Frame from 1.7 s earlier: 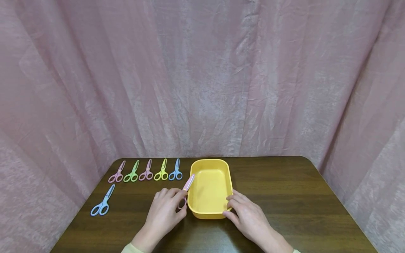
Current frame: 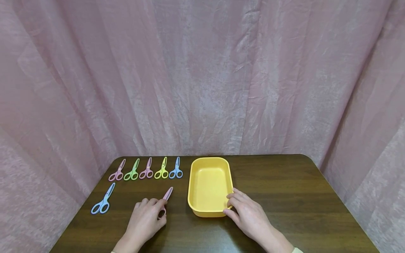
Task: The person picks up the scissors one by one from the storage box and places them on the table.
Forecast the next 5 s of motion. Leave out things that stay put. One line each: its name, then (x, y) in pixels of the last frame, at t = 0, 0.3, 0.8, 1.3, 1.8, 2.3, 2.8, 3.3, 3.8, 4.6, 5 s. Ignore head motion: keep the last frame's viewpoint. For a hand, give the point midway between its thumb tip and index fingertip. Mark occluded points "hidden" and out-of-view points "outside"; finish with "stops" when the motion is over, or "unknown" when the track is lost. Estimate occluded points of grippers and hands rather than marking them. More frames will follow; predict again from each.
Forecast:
pink scissors: (165, 200) (164, 201) (163, 202) (164, 202) (163, 202) (162, 201) (156, 200) (147, 198) (138, 198) (127, 197) (124, 196)
left hand: (163, 208) (163, 210) (164, 211) (165, 215) (164, 217) (163, 216) (158, 213) (151, 211) (144, 209) (132, 206) (130, 205)

